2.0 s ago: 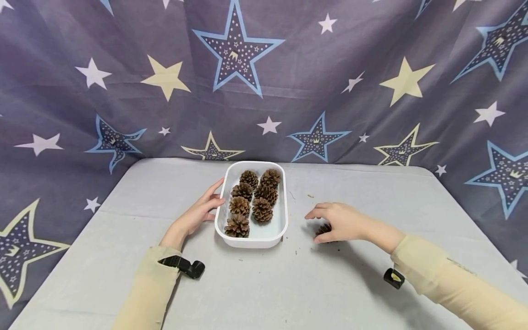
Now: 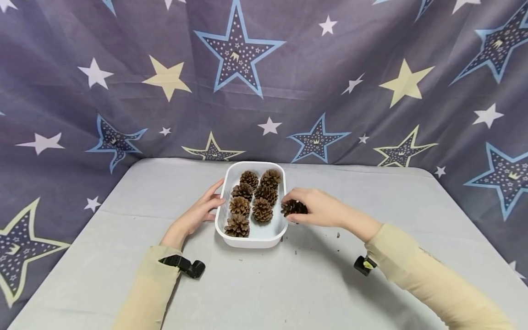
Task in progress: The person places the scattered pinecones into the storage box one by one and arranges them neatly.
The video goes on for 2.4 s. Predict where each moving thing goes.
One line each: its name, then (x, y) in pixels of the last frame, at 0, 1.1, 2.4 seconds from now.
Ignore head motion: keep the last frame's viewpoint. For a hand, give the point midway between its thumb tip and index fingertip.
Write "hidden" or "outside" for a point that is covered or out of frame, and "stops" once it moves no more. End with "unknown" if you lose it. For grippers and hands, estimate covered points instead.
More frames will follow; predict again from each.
brown pinecone: (294, 209) (267, 207) (262, 226)
right hand: (279, 210) (257, 207) (254, 221)

